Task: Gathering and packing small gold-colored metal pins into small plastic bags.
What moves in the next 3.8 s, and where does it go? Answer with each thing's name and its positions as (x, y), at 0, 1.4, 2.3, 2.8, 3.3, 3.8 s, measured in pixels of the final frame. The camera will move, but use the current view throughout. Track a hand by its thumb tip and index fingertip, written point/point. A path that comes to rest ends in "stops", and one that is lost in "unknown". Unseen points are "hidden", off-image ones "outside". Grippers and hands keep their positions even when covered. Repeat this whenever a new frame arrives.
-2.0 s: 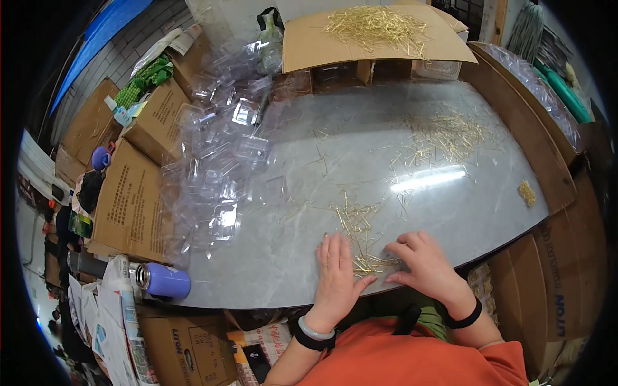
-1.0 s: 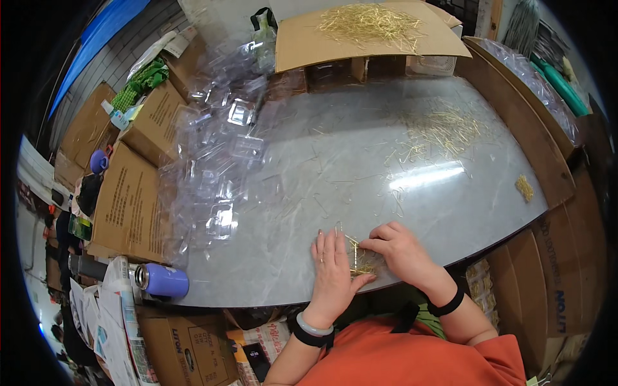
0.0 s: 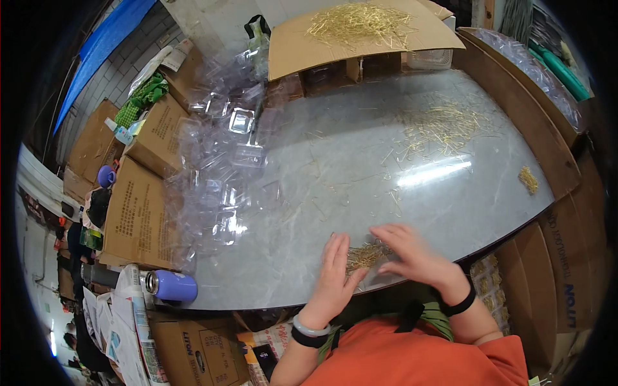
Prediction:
bunch of gold pins: (365, 256) (370, 260) (371, 258) (360, 264) stops
left hand: (365, 273)/(348, 237) (368, 275)/(363, 247) (367, 272)/(363, 246) (360, 272)/(347, 234) (357, 280)/(340, 246) (349, 287)/(340, 278)
right hand: (386, 266)/(374, 231) (378, 272)/(368, 242) (382, 269)/(379, 237) (369, 271)/(358, 249) (377, 274)/(364, 255) (383, 267)/(368, 252)

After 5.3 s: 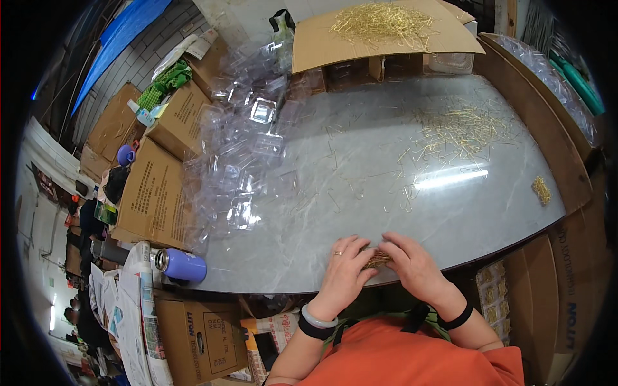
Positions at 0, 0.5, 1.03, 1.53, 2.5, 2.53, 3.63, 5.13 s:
bunch of gold pins: (379, 259) (377, 256) (374, 246) (393, 236) stops
small clear plastic tray: (286, 183) (286, 183) (286, 188) (336, 268) (336, 268) (336, 269) (344, 274) (315, 250)
small clear plastic tray: hidden hidden hidden (340, 266) (340, 267) (340, 267) (334, 257) (263, 244)
left hand: (373, 271)/(372, 248) (376, 270)/(367, 241) (288, 193)/(281, 197) (329, 261)/(332, 255) (348, 284)/(333, 243) (348, 283)/(331, 243) (323, 271)/(323, 268) (323, 279)/(326, 266)
right hand: (393, 265)/(381, 246) (393, 263)/(381, 246) (396, 251)/(387, 237) (372, 269)/(360, 261) (364, 282)/(359, 275) (362, 280)/(357, 270) (363, 276)/(365, 269) (349, 132)/(354, 124)

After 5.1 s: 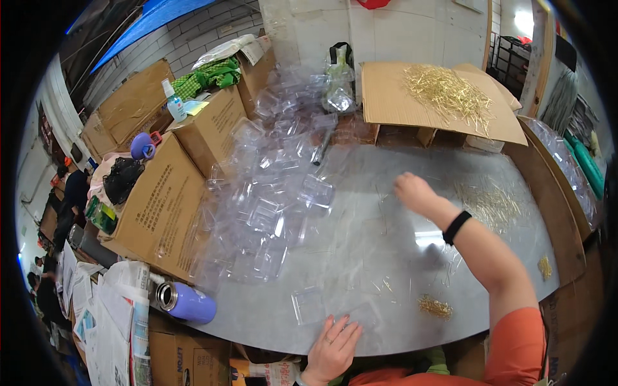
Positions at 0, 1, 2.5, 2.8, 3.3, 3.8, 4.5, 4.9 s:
bunch of gold pins: (436, 307) (436, 307) (418, 334) (414, 331) (413, 327) (413, 327) (413, 327) (421, 324)
small clear plastic tray: (361, 317) (358, 321) (342, 320) stops
left hand: (352, 340)/(358, 329) (352, 344)/(357, 336) (400, 340)/(410, 322) (405, 338)/(406, 311) (409, 336)/(399, 302) unknown
right hand: (391, 194)/(396, 187) (349, 298)/(323, 284) (448, 297)/(454, 277) (423, 315)/(430, 298) (427, 261)/(420, 254) (408, 278)/(414, 270) (429, 312)/(413, 299) (438, 315)/(433, 296)

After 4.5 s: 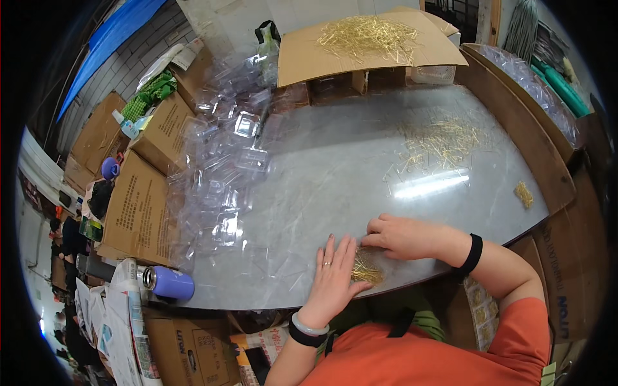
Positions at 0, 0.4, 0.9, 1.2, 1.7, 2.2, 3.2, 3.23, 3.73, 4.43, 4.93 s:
bunch of gold pins: (364, 271) (371, 267) (370, 268) (377, 264) (361, 271) (360, 270) (374, 263) (374, 263) (368, 265) (370, 261) (364, 264)
left hand: (368, 283)/(351, 240) (371, 280)/(359, 246) (369, 278)/(361, 251) (369, 276)/(364, 255) (360, 278)/(347, 241) (356, 281)/(347, 253) (365, 275)/(365, 244) (364, 275)/(364, 244) (365, 272)/(360, 251) (364, 273)/(359, 249) (359, 274)/(355, 244)
right hand: (386, 255)/(365, 243) (396, 256)/(382, 236) (383, 264)/(367, 246) (383, 273)/(387, 245) (365, 284)/(359, 258) (364, 284)/(359, 251) (376, 274)/(369, 242) (378, 274)/(372, 242) (378, 272)/(371, 249) (384, 260)/(369, 243) (371, 270)/(363, 245)

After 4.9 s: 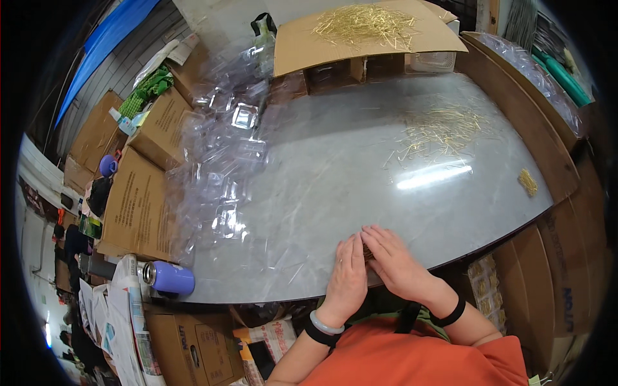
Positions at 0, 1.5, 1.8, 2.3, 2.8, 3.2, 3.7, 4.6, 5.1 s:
bunch of gold pins: (367, 254) (356, 265) (340, 306) (341, 274) (346, 264) (348, 266) (362, 258) stops
small clear plastic tray: (289, 263) (348, 323) (341, 308) (340, 276) (346, 265) (348, 266) (362, 259) stops
left hand: (362, 264)/(357, 234) (329, 322)/(329, 326) (330, 311)/(332, 314) (330, 279)/(324, 266) (342, 279)/(329, 255) (346, 282)/(325, 253) (357, 275)/(349, 249) stops
right hand: (374, 260)/(365, 234) (377, 267)/(362, 251) (362, 306)/(345, 293) (356, 280)/(348, 265) (361, 269)/(353, 253) (362, 273)/(357, 247) (377, 271)/(376, 242) (380, 254)/(377, 243) (373, 238)/(372, 222)

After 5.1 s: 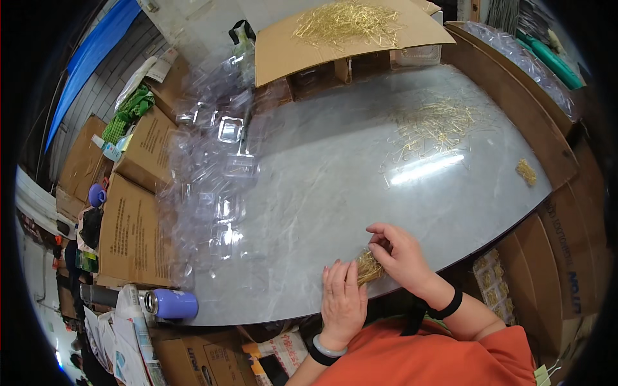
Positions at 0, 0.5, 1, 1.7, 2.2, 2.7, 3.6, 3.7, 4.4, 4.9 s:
bunch of gold pins: (368, 267) (366, 269) (365, 271) (364, 272) (385, 247) (380, 259) (373, 271) (373, 271) (377, 258) (383, 258)
small clear plastic tray: (368, 267) (366, 269) (365, 270) (364, 272) (385, 247) (380, 259) (373, 271) (373, 271) (377, 258) (383, 258)
left hand: (363, 287)/(353, 262) (364, 287)/(354, 262) (363, 289)/(353, 265) (360, 286)/(358, 267) (369, 286)/(349, 266) (389, 276)/(369, 247) (373, 286)/(363, 263) (372, 287)/(363, 263) (369, 280)/(356, 253) (376, 273)/(369, 249)
right hand: (374, 247)/(372, 231) (383, 269)/(376, 250) (380, 267)/(375, 250) (379, 263)/(366, 246) (403, 263)/(408, 252) (400, 245)/(398, 225) (378, 287)/(374, 254) (377, 292)/(372, 257) (379, 275)/(379, 241) (396, 279)/(393, 247)

